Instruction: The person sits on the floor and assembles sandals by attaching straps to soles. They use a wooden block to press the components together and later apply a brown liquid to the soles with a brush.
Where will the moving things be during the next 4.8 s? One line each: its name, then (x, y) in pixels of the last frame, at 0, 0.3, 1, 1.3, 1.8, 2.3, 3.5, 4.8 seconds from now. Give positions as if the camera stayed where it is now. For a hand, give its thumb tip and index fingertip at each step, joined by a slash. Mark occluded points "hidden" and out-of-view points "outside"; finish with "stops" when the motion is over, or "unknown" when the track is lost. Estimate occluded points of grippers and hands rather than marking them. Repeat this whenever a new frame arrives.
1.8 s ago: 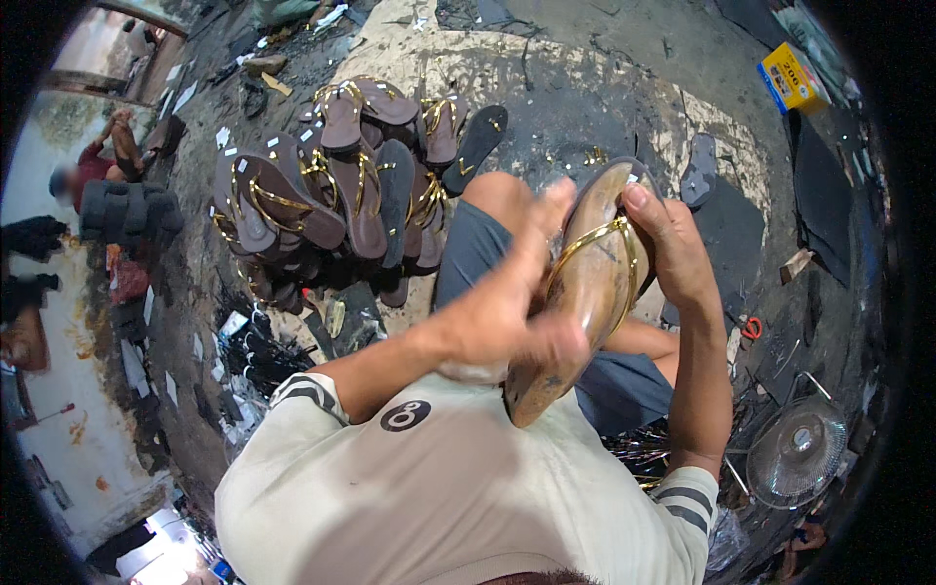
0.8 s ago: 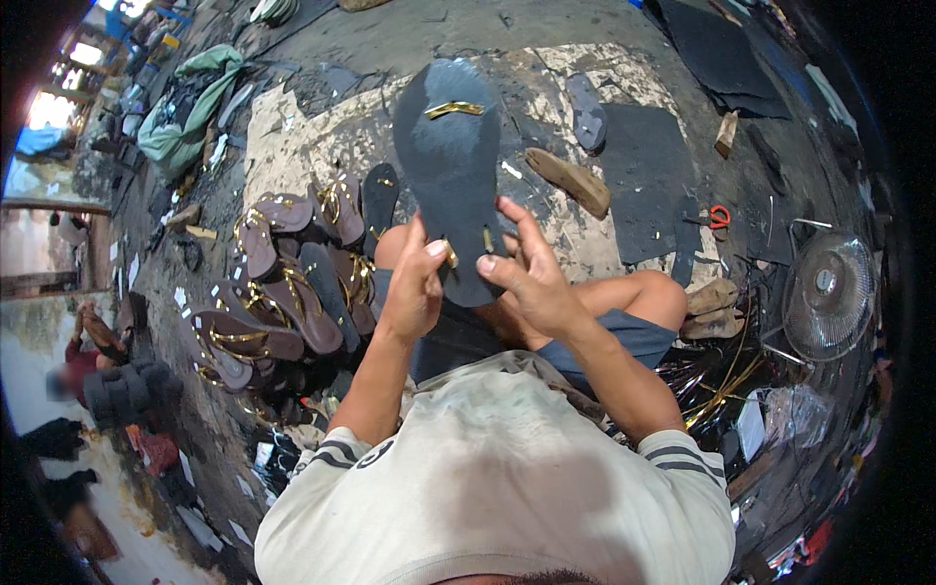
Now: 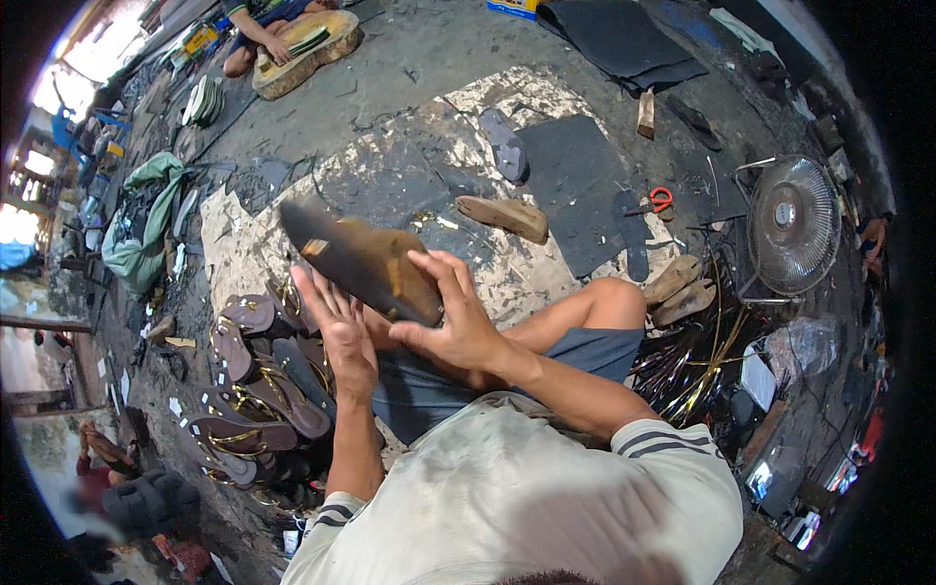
brown sandal with gold straps: (348, 266) (282, 287) (264, 349) stops
brown sandal with gold straps: (505, 145) (505, 145) (500, 144) (438, 290) (441, 363) (385, 308) (315, 305) (423, 322)
wooden shoe last: (380, 266) (369, 284) (469, 257) (469, 257) (469, 257) (469, 257) (368, 318) (456, 357)
left hand: (335, 318)/(316, 267) (254, 293)/(272, 275) (261, 328)/(245, 308) (430, 269)/(421, 231) (425, 333)/(413, 311) (407, 337)/(388, 302) (242, 272)/(265, 224) (446, 408)/(384, 347)
right hand: (398, 324)/(422, 246) (407, 308)/(410, 274) (513, 156)/(522, 150) (452, 217)/(440, 202) (442, 328)/(434, 320) (467, 238)/(467, 226) (407, 376)/(418, 317) (461, 298)/(439, 323)

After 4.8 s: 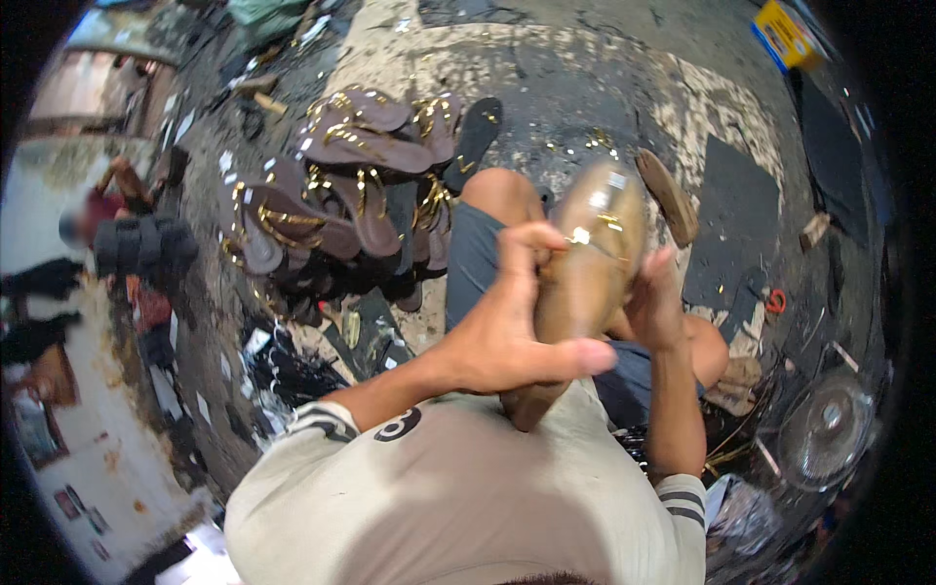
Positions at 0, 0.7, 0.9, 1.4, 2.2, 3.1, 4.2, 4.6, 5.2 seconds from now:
brown sandal with gold straps: (592, 241) (528, 275) (566, 236) (591, 173) (511, 173) hidden hidden hidden hidden
wooden shoe last: (582, 292) (561, 312) (552, 286) (546, 244) (535, 179) (616, 197) (743, 422) (720, 513) hidden
wooden shoe last: (668, 197) (668, 197) (668, 197) (668, 197) (668, 197) (660, 190) (760, 453) (725, 524) hidden
left hand: (596, 355)/(553, 239) (496, 305)/(520, 300) (553, 334)/(515, 187) (539, 204)/(562, 160) (497, 192)/(486, 123) (299, 154)/(284, 129) (482, 163)/(480, 148) (489, 171)/(488, 157) (358, 276)/(353, 269)
right hand: (648, 250)/(598, 252) (616, 196)/(568, 201) (605, 181)/(583, 169) (603, 276)/(591, 213) (542, 249)/(608, 187) (620, 216)/(637, 205) (756, 452)/(751, 437) (728, 508)/(717, 512) (779, 255)/(778, 246)

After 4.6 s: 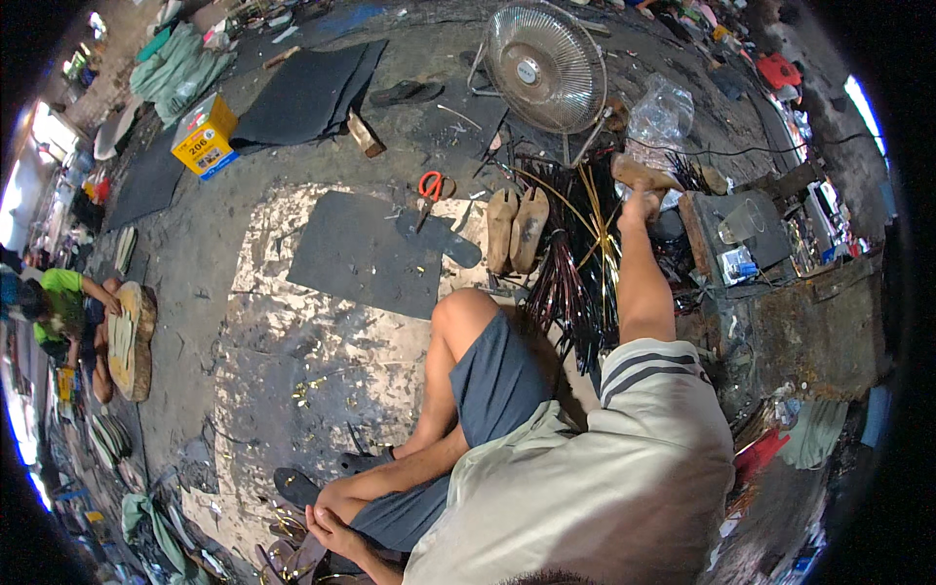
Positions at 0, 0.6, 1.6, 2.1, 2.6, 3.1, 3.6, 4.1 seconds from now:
paintbrush with red-tipped handle: hidden hidden outside (232, 480) (288, 330) (280, 391) (284, 449) (240, 350)
plastic glue tub: hidden hidden hidden outside (501, 564) outside (308, 504) (260, 422)
left hand: (317, 511)/(309, 504) outside outside outside (524, 578)/(528, 575) outside (307, 552)/(292, 542) (249, 473)/(246, 460)
right hand: (631, 177)/(639, 184) (349, 228)/(348, 220) (273, 411)/(272, 406) (208, 446)/(211, 458) (252, 305)/(253, 312) (254, 385)/(252, 378) (254, 464)/(261, 452) (218, 370)/(229, 362)

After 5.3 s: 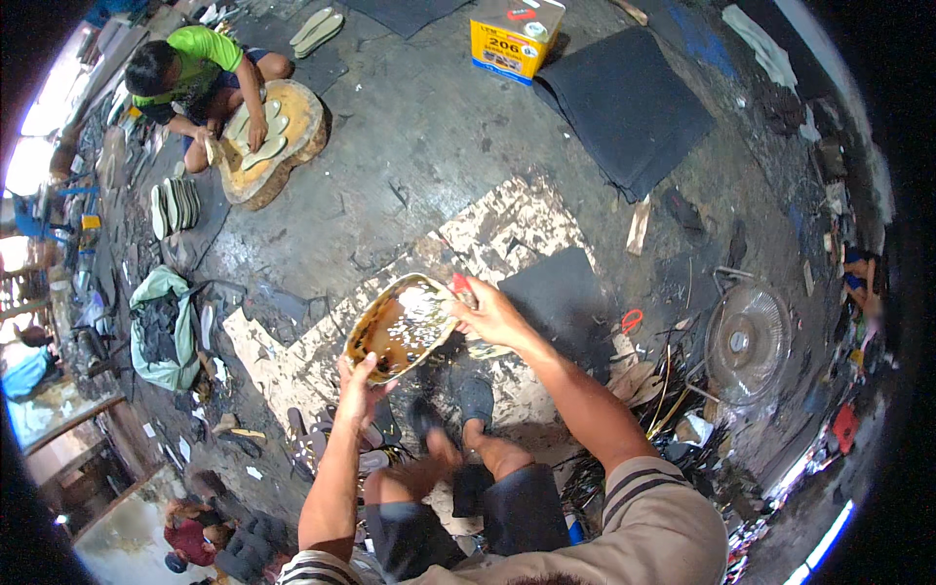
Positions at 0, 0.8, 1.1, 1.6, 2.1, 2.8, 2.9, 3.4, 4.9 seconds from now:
paintbrush with red-tipped handle: (478, 319) (526, 125) (547, 129) stops
plastic glue tub: (401, 328) (398, 152) (427, 121) (426, 132) (423, 133) (437, 110) stops
large yellow glue tin: (515, 35) (515, 35) (515, 35) (515, 35) (515, 35) (481, 50) (484, 56) (487, 65) (468, 16)
small round tin cap: (535, 29) (535, 29) (535, 29) (534, 27) (616, 96) stops
left hand: (371, 355)/(362, 344) (372, 157)/(365, 163) (411, 128)/(403, 134) (413, 135)/(410, 143) (408, 131)/(391, 142) (452, 19)/(443, 20) (454, 21)/(446, 20) (450, 29)/(442, 24) (417, 47)/(375, 39)
right hand: (447, 305)/(451, 293) (502, 102)/(502, 111) (528, 114)/(534, 108) (541, 37)/(543, 33) (616, 100)/(620, 95) (557, 34)/(534, 42) (540, 32)/(520, 38) (524, 44)/(508, 51) outside

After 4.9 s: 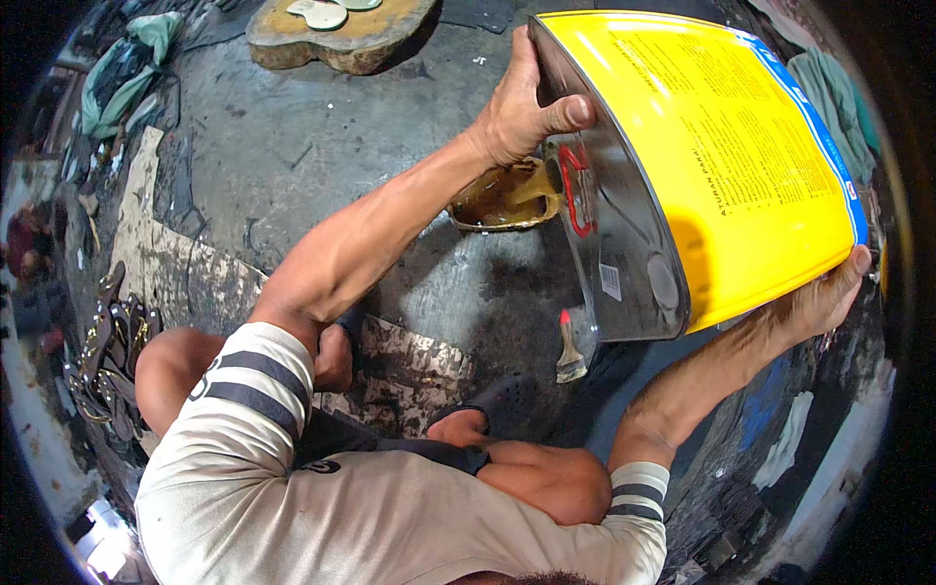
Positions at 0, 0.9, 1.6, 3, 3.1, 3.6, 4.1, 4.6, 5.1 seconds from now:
paintbrush with red-tipped handle: (569, 351) (569, 351) (569, 351) (569, 351) (569, 351) (556, 349) (540, 180) (464, 167) (425, 196)
large yellow glue tin: (695, 175) (711, 182) (703, 182) (637, 217) (625, 214) (621, 209) (637, 196) (643, 181) (648, 188)
small round tin cap: (664, 398) (664, 398) (664, 398) (664, 398) (664, 398) (664, 398) (664, 398) (664, 398) (688, 363)
left hand: (592, 129)/(558, 27) (590, 136)/(566, 7) (681, 131)/(615, 28) (645, 135)/(651, 103) (613, 160)/(615, 139) (538, 339)/(549, 334) (520, 187)/(501, 177) (446, 178)/(419, 169) (401, 198)/(379, 186)

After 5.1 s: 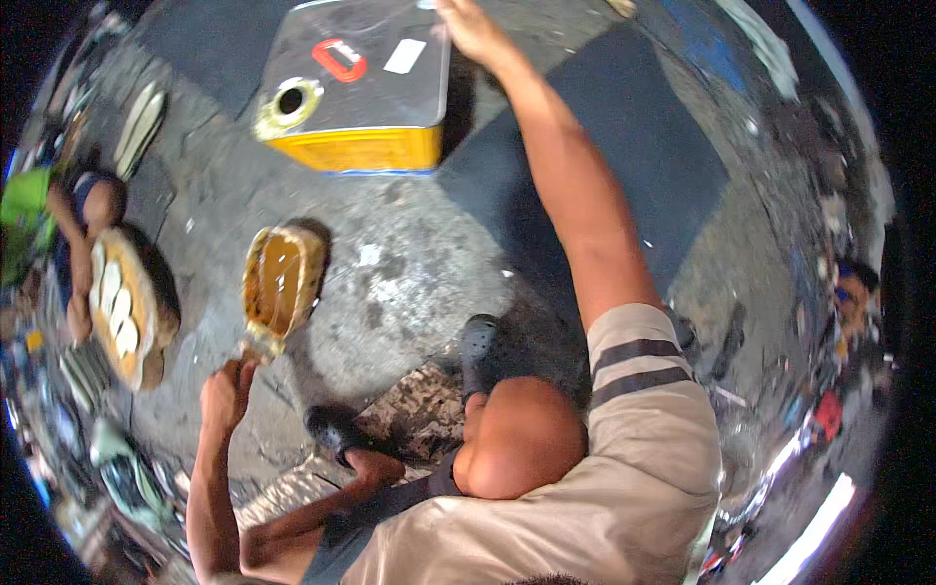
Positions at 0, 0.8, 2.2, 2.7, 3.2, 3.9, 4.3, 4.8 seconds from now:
paintbrush with red-tipped handle: (256, 348) (243, 307) (298, 205) (279, 241) (332, 527) (413, 554) (433, 528) (439, 527)
plastic glue tub: (282, 281) (282, 281) (284, 280) (276, 331) (338, 559) (406, 569) (417, 546) (427, 533)
large yellow glue tin: (358, 85) (391, 81) stops
small round tin cap: (521, 140) (436, 51) (285, 106) (285, 106) (285, 106) hidden hidden hidden
left hand: (249, 370)/(240, 375) (241, 325)/(244, 338) (261, 316)/(272, 300) (263, 372)/(265, 352) (331, 575)/(319, 547) (384, 578)/(385, 561) (395, 555)/(395, 540) (449, 579)/(427, 575)
right hand: (440, 3)/outside (470, 68)/(472, 55) (308, 187)/(308, 193) (281, 220)/(282, 228) (331, 522)/(331, 504) (416, 549)/(416, 545) (436, 522)/(430, 520) (437, 522)/(432, 517)

